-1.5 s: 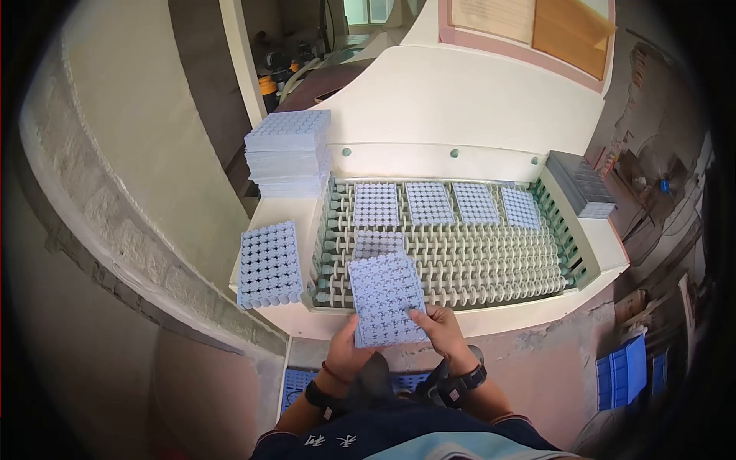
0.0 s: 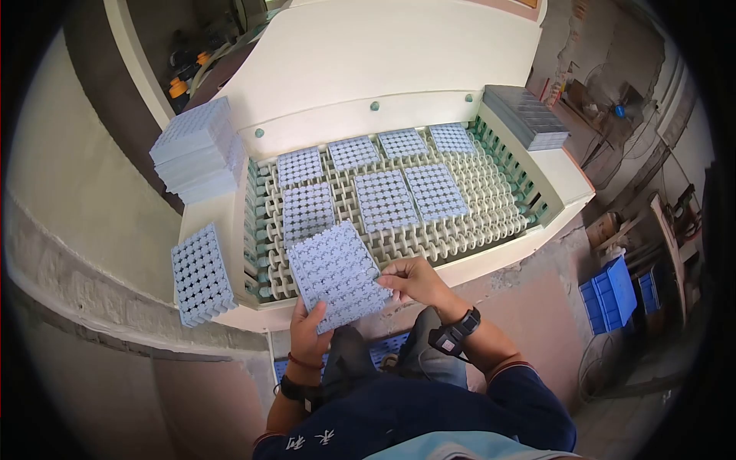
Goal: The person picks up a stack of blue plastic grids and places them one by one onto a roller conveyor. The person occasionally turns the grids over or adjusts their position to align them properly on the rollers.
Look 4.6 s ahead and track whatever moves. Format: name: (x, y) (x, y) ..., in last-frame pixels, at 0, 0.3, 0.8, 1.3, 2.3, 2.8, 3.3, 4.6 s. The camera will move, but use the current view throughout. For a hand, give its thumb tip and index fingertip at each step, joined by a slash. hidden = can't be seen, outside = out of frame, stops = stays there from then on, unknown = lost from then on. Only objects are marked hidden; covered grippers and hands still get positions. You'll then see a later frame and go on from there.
stack of blue plastic grids: (336, 277) (320, 283) (328, 291) (287, 299) (296, 254) (302, 242) (276, 185) (276, 185)
blue plastic grid: (436, 191) (436, 191) (430, 181) (401, 162) stops
blue plastic grid: (342, 273) (466, 172) (458, 168) stops
blue plastic grid: hidden hidden hidden hidden (323, 253) (331, 169) stops
blue plastic grid: hidden hidden hidden hidden hidden (412, 215) (391, 163) (391, 163)
blue plastic grid: hidden hidden hidden hidden hidden (423, 210) (493, 194) (443, 174)
left hand: (322, 304)/(324, 281) (308, 308)/(307, 286) (305, 311)/(311, 292) (294, 314)/(297, 296) (305, 259)/(305, 249) (334, 272)/(315, 251) (329, 268)/(311, 252) (198, 329)/(174, 322)
right hand: (382, 279)/(383, 280) (494, 187)/(492, 191) (415, 206)/(416, 188) (367, 247)/(371, 240) (369, 252)/(372, 256) (449, 211)/(453, 213) (514, 202)/(517, 205) (215, 271)/(226, 272)

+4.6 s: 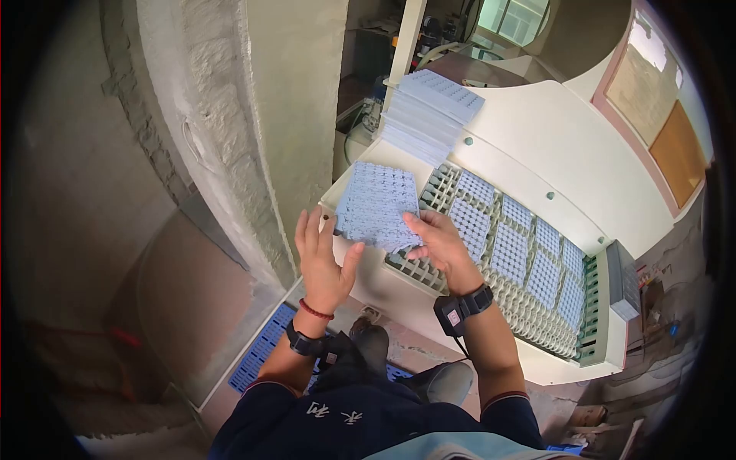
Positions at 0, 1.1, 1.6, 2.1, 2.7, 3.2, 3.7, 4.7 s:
stack of blue plastic grids: (383, 207) (454, 297) (442, 294) (426, 295) (419, 307) (455, 293) (453, 304) (438, 305)
blue plastic grid: hidden hidden (462, 291) (485, 290) (474, 245) (500, 208) stops
blue plastic grid: hidden hidden hidden hidden hidden hidden (546, 284) (573, 255)
blue plastic grid: hidden hidden hidden hidden hidden hidden (556, 284) (595, 273)
left hand: (356, 243)/(333, 217) (426, 284)/(448, 288) (426, 296)/(435, 289) (412, 297)/(422, 288) (387, 309)/(407, 297) (436, 301)/(443, 287) (427, 306)/(445, 298) (411, 304)/(429, 297)
right hand: (408, 213)/(404, 220) (475, 317)/(466, 313) (470, 325)/(466, 331) (488, 317)/(483, 322) (483, 267)/(477, 275) (495, 308)/(489, 307) (556, 304)/(556, 306) (509, 324)/(502, 327)

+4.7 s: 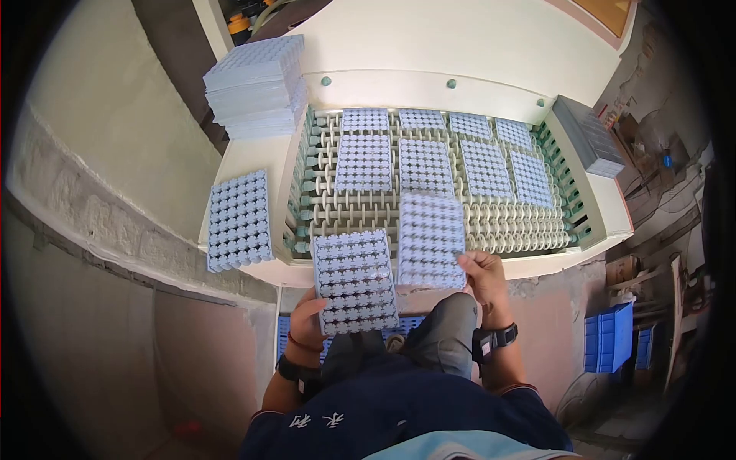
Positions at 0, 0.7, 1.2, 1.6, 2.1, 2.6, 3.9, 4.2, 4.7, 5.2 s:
stack of blue plastic grids: (355, 282) (348, 289) (378, 272) (389, 277) (397, 279) (383, 281) (356, 287) (355, 292) (353, 275) (350, 275)
blue plastic grid: (431, 240) (364, 130) stops
blue plastic grid: hidden (417, 222) (439, 161) stops
blue plastic grid: hidden hidden (422, 258) (512, 211) (497, 163) stops
blue plastic grid: hidden hidden (425, 257) (515, 212) (553, 210) (541, 168) stops
blue plastic grid: hidden hidden hidden hidden hidden (388, 279) (454, 245) (374, 211) stops
blue plastic grid: hidden hidden hidden hidden hidden hidden hidden hidden (385, 265) (456, 220)
blue plastic grid: hidden hidden hidden hidden hidden hidden hidden hidden (388, 265) (506, 223)
blue plastic grid: hidden hidden hidden hidden hidden hidden hidden hidden (390, 264) (507, 223)
left hand: (322, 298)/(343, 277) (319, 310)/(331, 289) (361, 287)/(370, 267) (355, 291)/(367, 277) (359, 291)/(371, 279) (346, 292)/(360, 276) (318, 308)/(335, 288) (320, 312)/(330, 290) (343, 287)/(351, 270) (330, 289)/(336, 273)
right hand: (461, 256)/(456, 261) (445, 235)/(445, 237) (446, 265)/(443, 265) (537, 221)/(538, 222) (538, 230)/(541, 226) (412, 296)/(406, 297) (475, 271)/(469, 274) (401, 262)/(396, 265) (418, 268)/(415, 273) (529, 229)/(530, 237)

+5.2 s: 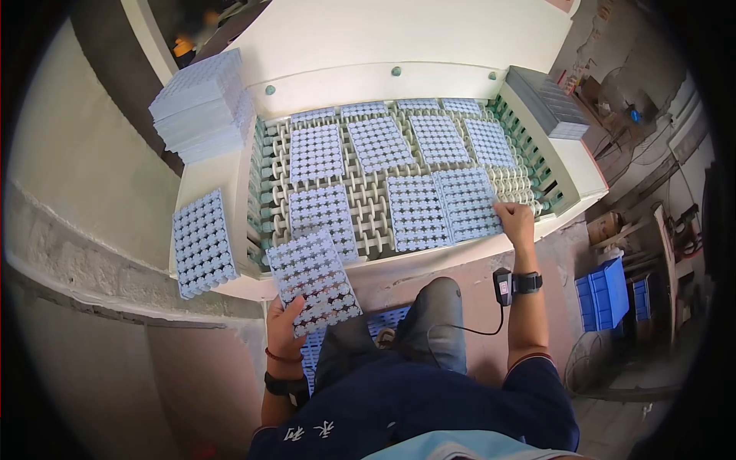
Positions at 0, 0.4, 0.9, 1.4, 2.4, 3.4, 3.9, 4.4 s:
stack of blue plastic grids: (313, 282) (321, 281) (315, 286) (329, 283) (328, 273) (318, 211) stops
stack of blue plastic grids: hidden hidden hidden hidden hidden (231, 248) (335, 262) (346, 265)
blue plastic grid: (417, 212) (417, 212) (404, 197) (383, 134) stops
blue plastic grid: (468, 204) (469, 190) (469, 190) (464, 180) (432, 158) stops
blue plastic grid: (470, 202) (513, 195) (483, 133) stops
left hand: (300, 297)/(304, 281) (306, 297)/(310, 282) (301, 304)/(304, 286) (309, 301)/(317, 282) (303, 303)/(324, 289) (293, 292)/(304, 285) (306, 283)/(329, 265) (335, 291)/(334, 268)
right hand: (496, 205)/(499, 212) (528, 201)/(533, 196) (396, 234)/(396, 215) (449, 216)/(460, 204) (388, 276)/(391, 263) (275, 260)/(277, 257) (381, 293)/(379, 286) (412, 265)/(411, 271)

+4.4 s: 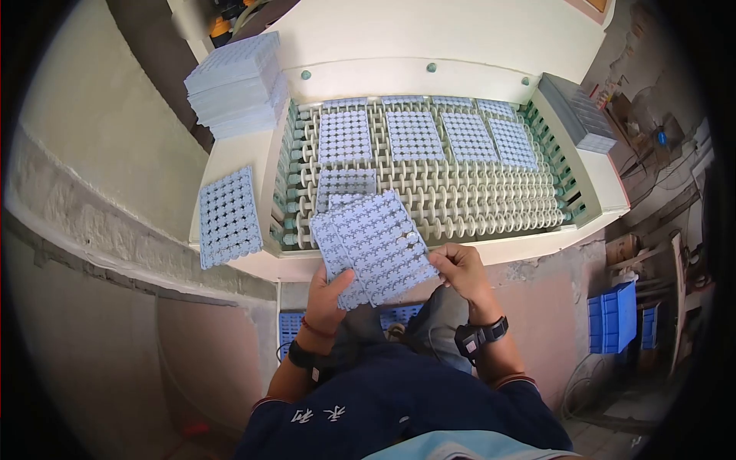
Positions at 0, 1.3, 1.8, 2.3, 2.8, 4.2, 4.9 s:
stack of blue plastic grids: (366, 250) (349, 259) (365, 253) (364, 243) (371, 248) (353, 210) (351, 171)
blue plastic grid: (379, 246) (425, 180) (405, 115) stops
blue plastic grid: (383, 245) (495, 179) (486, 172) (459, 112) stops
blue plastic grid: hidden hidden hidden (497, 169) (505, 119) stops
blue plastic grid: hidden hidden hidden hidden (375, 250) (413, 178) (413, 178)
blue plastic grid: hidden hidden hidden hidden hidden (487, 203) (475, 166)
left hand: (352, 274)/(354, 252) (328, 280)/(332, 258) (348, 275)/(352, 253) (342, 261)/(352, 244) (337, 261)/(356, 250) (346, 254)/(335, 230) (202, 276)/(201, 261)
right hand: (431, 256)/(429, 263) (441, 210)/(447, 195) (466, 206)/(477, 193) (534, 190)/(529, 196) (462, 234)/(463, 233) (475, 245)/(483, 242) (257, 230)/(267, 227)

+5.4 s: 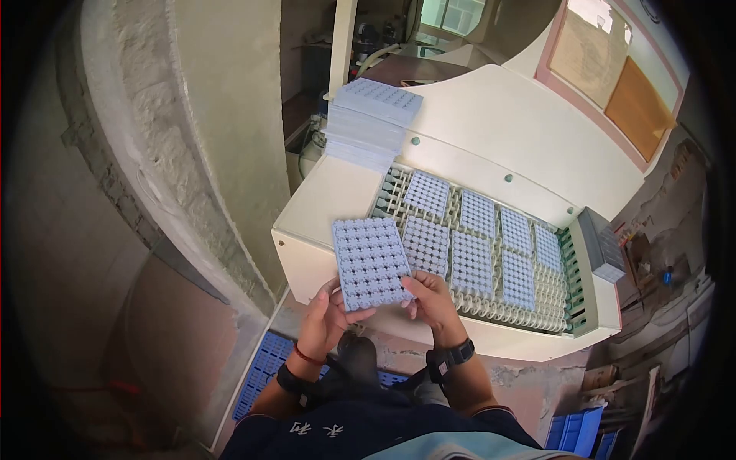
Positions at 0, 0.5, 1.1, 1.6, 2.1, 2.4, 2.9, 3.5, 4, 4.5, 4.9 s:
stack of blue plastic grids: (373, 262) (424, 304) (421, 307) (406, 312) (392, 310) (399, 302) (383, 301) (391, 307) (409, 312) stops
blue plastic grid: hidden (479, 300) (558, 282) (563, 253) stops
blue plastic grid: hidden hidden hidden (461, 298) (430, 264) (441, 248) stops
blue plastic grid: hidden hidden hidden hidden hidden (422, 293) (494, 273) stops
blue plastic grid: hidden hidden hidden hidden hidden hidden (499, 284) (531, 274) stops
blue plastic grid: hidden hidden hidden hidden hidden hidden (494, 287) (553, 303) (557, 286) stops
left hand: (324, 291)/(346, 273) (408, 315)/(418, 294) (406, 318)/(411, 297) (397, 317)/(401, 298) (368, 316)/(379, 296) (383, 309)/(386, 289) (371, 308)/(374, 289) (379, 313)/(383, 294) (390, 321)/(402, 301) (396, 324)/(404, 304) (398, 326)/(405, 306)
right hand: (405, 279)/(399, 286) (461, 327)/(459, 330) (562, 299)/(565, 300) (463, 324)/(459, 328) (436, 298)/(431, 302) (435, 317)/(430, 321) (509, 303)/(506, 311) (567, 315)/(569, 317) (436, 340)/(430, 338) (437, 340)/(430, 338) (440, 342)/(437, 339)

